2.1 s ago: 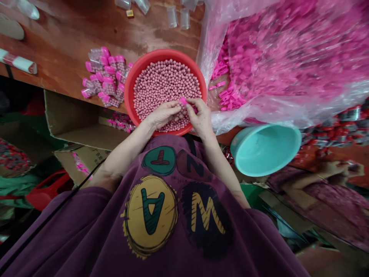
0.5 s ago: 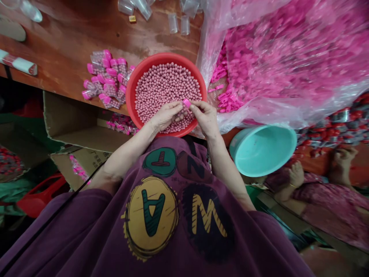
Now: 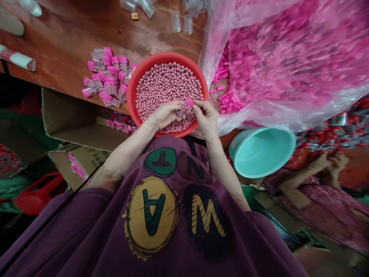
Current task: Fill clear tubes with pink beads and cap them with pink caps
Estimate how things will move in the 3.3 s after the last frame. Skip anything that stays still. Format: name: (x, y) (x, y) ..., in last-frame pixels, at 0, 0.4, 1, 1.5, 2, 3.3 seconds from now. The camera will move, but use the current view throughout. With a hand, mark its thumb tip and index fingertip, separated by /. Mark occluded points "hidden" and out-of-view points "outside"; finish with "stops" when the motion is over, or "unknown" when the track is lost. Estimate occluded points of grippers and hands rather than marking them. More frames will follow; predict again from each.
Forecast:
clear plastic tube: (184, 109) (184, 111) (185, 109) (184, 109) (182, 108) (176, 114)
pink cap: (190, 102) (188, 103) (192, 104) (190, 104) (188, 104) (173, 105)
left hand: (184, 106)/(189, 104) (191, 104)/(189, 106) (193, 107)/(192, 105) (192, 109)/(192, 107) (193, 114)/(189, 107) (174, 101)/(173, 105)
right hand: (192, 105)/(190, 102) (191, 105)/(188, 104) (194, 107)/(191, 104) (193, 107)/(189, 106) (191, 109)/(185, 107) (169, 121)/(174, 103)

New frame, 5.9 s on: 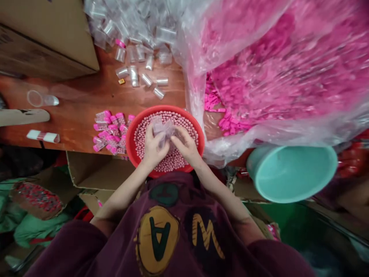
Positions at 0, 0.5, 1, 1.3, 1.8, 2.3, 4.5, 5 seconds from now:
bunch of clear plastic tubes: (164, 130) (165, 137) (160, 142) (163, 143) (162, 146) (164, 154) (165, 172) (165, 172)
small handful of clear tubes: (134, 76) (132, 74) (139, 96) (159, 154) (152, 163) hidden hidden hidden
clear plastic tube: hidden hidden hidden hidden hidden (161, 142) (168, 129) (176, 141)
pink cap: hidden hidden hidden hidden hidden hidden (215, 108) (190, 122)
left hand: (169, 140)/(169, 133) (140, 80)/(136, 76) (162, 101)/(158, 92) (167, 153)/(168, 147) (161, 159)/(161, 155) (164, 144)/(160, 135) (173, 136)/(171, 123) (180, 145)/(178, 135)
right hand: (170, 137)/(169, 126) (175, 145)/(168, 140) (170, 144)/(168, 134) (179, 144)/(177, 141) (178, 149)/(177, 143) (162, 139)/(164, 135) (215, 110)/(213, 110) (190, 132)/(187, 118)

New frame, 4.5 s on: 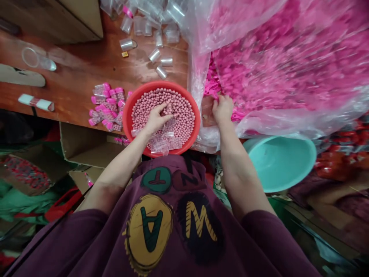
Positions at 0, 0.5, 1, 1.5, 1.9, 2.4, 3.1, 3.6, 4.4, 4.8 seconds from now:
clear plastic tube: (167, 109) (174, 116) (169, 120) (171, 119) (171, 123) (175, 129) (179, 128) (171, 131) (116, 110) hidden
pink cap: (216, 96) (190, 99) (172, 113) (173, 110) (174, 114) (180, 126) (178, 120) (173, 121) (117, 102) hidden
left hand: (172, 116)/(171, 105) (178, 119)/(177, 113) (175, 119)/(177, 118) (173, 119)/(177, 115) (178, 117)/(177, 117) (183, 128)/(182, 128) (176, 121)/(177, 124) (173, 122)/(173, 125) (137, 108)/(132, 100) (171, 122)/(174, 113)
right hand: (215, 98)/(214, 99) (189, 107)/(188, 97) (173, 116)/(170, 112) (175, 113)/(175, 107) (176, 117)/(174, 115) (180, 116)/(174, 112) (168, 134)/(173, 115) (162, 136)/(169, 114) (170, 124)/(168, 113) (167, 112)/(170, 118)

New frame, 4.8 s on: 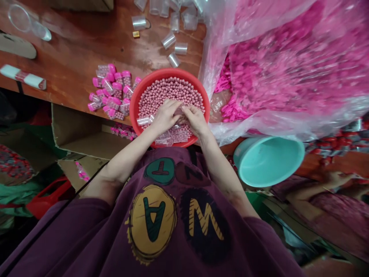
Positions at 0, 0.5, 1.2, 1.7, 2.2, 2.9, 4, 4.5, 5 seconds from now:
clear plastic tube: (179, 113) (180, 101) (185, 107) (179, 111) (180, 113) (176, 115) (176, 115) (176, 116) (175, 118)
pink cap: hidden (223, 92) (204, 96) (186, 109) (185, 107) (183, 112) (183, 111) (180, 111) (180, 114)
left hand: (181, 115)/(185, 106) (178, 108)/(185, 108) (186, 105)/(190, 104) (181, 108)/(184, 109) (178, 111)/(183, 109) (175, 112)/(179, 111) (173, 118)/(179, 111) (180, 113)/(182, 111) (182, 113)/(181, 113)
right hand: (181, 104)/(181, 111) (224, 96)/(218, 93) (206, 101)/(203, 92) (187, 111)/(182, 107) (186, 110)/(181, 106) (186, 116)/(179, 112) (186, 115)/(182, 109) (183, 113)/(179, 110) (184, 119)/(176, 113)

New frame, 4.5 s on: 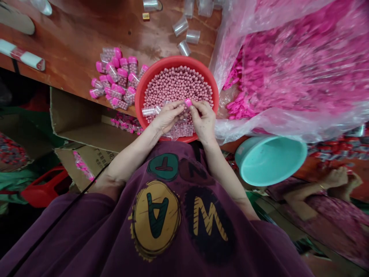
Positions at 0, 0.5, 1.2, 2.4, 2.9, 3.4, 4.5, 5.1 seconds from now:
clear plastic tube: (182, 108) (182, 110) (185, 116) (141, 91) hidden hidden hidden hidden
pink cap: (188, 102) (187, 106) (187, 106) (145, 84) hidden hidden hidden hidden
clear plastic tube: hidden hidden hidden (175, 108) (180, 105) (182, 100) (189, 94) (188, 98)
left hand: (188, 105)/(189, 103) (190, 105)/(189, 105) (191, 108)/(189, 108) (150, 84)/(140, 76) (177, 108)/(184, 101) (183, 103)/(179, 95) (191, 100)/(193, 93) (194, 98)/(196, 96)
right hand: (191, 105)/(186, 101) (191, 111)/(183, 105) (178, 120)/(185, 101) (170, 116)/(174, 100) (184, 100)/(180, 105) (184, 100)/(186, 104) unknown

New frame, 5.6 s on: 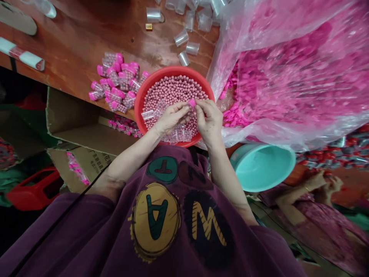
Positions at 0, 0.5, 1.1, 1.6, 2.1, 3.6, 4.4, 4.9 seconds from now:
clear plastic tube: (186, 109) (186, 113) (183, 117) (183, 121) hidden hidden hidden hidden
pink cap: (192, 103) (192, 107) (188, 113) (185, 111) hidden hidden hidden hidden
clear plastic tube: hidden hidden hidden hidden (164, 106) (177, 105) (185, 105) (187, 111)
left hand: (193, 104)/(192, 107) (195, 107)/(194, 110) (192, 111)/(190, 111) (187, 110)/(187, 112) unknown
right hand: (196, 105)/(189, 101) (196, 112)/(189, 104) (193, 113)/(196, 101) (173, 122)/(181, 108) (163, 108)/(163, 102) (214, 113)/(215, 109) (211, 114)/(213, 110) unknown

